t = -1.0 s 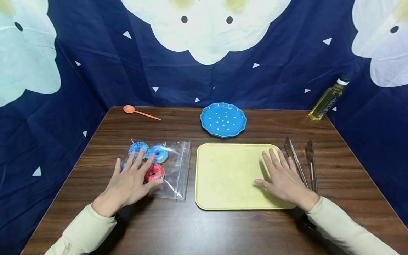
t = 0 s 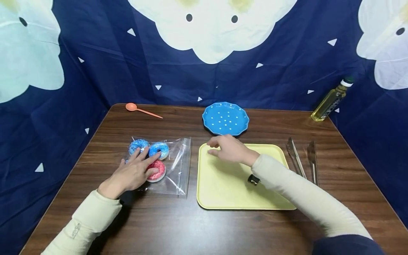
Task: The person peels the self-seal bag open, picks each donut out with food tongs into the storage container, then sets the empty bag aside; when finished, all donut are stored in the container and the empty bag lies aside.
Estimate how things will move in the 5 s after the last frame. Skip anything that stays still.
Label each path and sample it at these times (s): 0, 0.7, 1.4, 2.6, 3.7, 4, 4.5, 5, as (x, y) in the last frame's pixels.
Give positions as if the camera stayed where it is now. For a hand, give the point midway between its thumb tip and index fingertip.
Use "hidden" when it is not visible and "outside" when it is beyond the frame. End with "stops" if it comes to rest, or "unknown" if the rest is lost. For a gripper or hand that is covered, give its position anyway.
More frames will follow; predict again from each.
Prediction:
right hand: (202, 148) (172, 138) (175, 141) (193, 140) (178, 157) (183, 156) (184, 161) (180, 170)

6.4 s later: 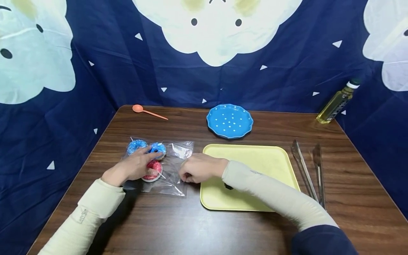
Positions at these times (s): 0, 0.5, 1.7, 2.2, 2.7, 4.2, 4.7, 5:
metal food tongs: (314, 176) (314, 176) (314, 176) (314, 176) (314, 176) (312, 174) (312, 162) (299, 156)
left hand: (155, 164) (153, 165) (154, 167) (152, 166) (152, 163) (151, 157) stops
right hand: (182, 181) (187, 192) (209, 190) (242, 176) (281, 171) (312, 190) (316, 176) (303, 166)

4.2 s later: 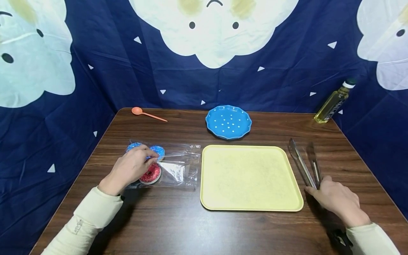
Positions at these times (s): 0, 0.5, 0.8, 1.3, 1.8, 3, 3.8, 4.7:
metal food tongs: (310, 171) (309, 159) (297, 153) (259, 155) (231, 157) (202, 164) (187, 157) (186, 157)
right hand: (311, 188) (315, 174) (301, 165) (267, 164) (240, 166) (206, 167) (197, 161) (194, 160)

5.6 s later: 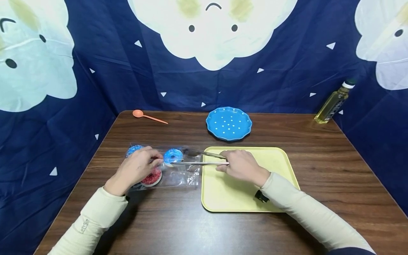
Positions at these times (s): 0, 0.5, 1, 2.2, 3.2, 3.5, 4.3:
metal food tongs: (205, 159) (201, 158) (213, 161) (246, 163) (262, 165) (262, 164) (254, 161)
blue frosted donut: (173, 157) (174, 156) (183, 158) (217, 155) (233, 153) stops
right hand: (213, 166) (208, 163) (219, 167) (254, 175) (269, 174) (270, 176) (261, 169)

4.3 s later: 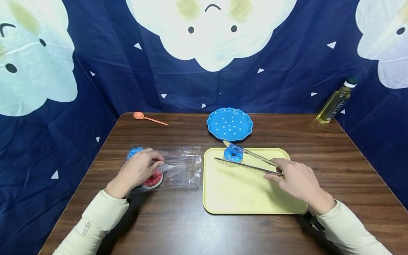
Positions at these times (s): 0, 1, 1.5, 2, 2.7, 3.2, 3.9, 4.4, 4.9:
metal food tongs: (255, 162) (215, 166) (200, 167) (186, 168) (200, 164) (202, 165) (209, 166) (234, 161) (256, 161)
red frosted donut: (152, 178) (152, 178) (152, 178) (152, 178) (166, 173) (172, 172) (179, 170) (199, 160) (221, 154)
right hand: (262, 170) (227, 173) (213, 171) (198, 168) (210, 167) (215, 170) (221, 171) (243, 167) (264, 170)

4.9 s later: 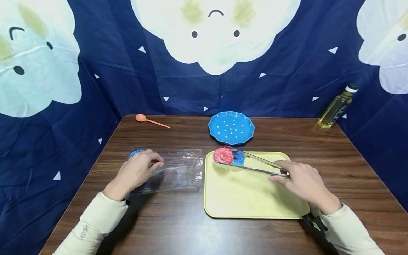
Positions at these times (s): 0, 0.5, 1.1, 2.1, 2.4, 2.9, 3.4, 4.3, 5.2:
metal food tongs: (258, 164) (280, 169) (295, 174) (299, 174) (293, 168) (268, 162) (242, 162) (201, 168) (181, 164)
red frosted donut: (223, 157) (246, 155) (262, 159) stops
right hand: (266, 173) (288, 178) (301, 186) (306, 186) (298, 177) (272, 170) (250, 168) (210, 172) (192, 169)

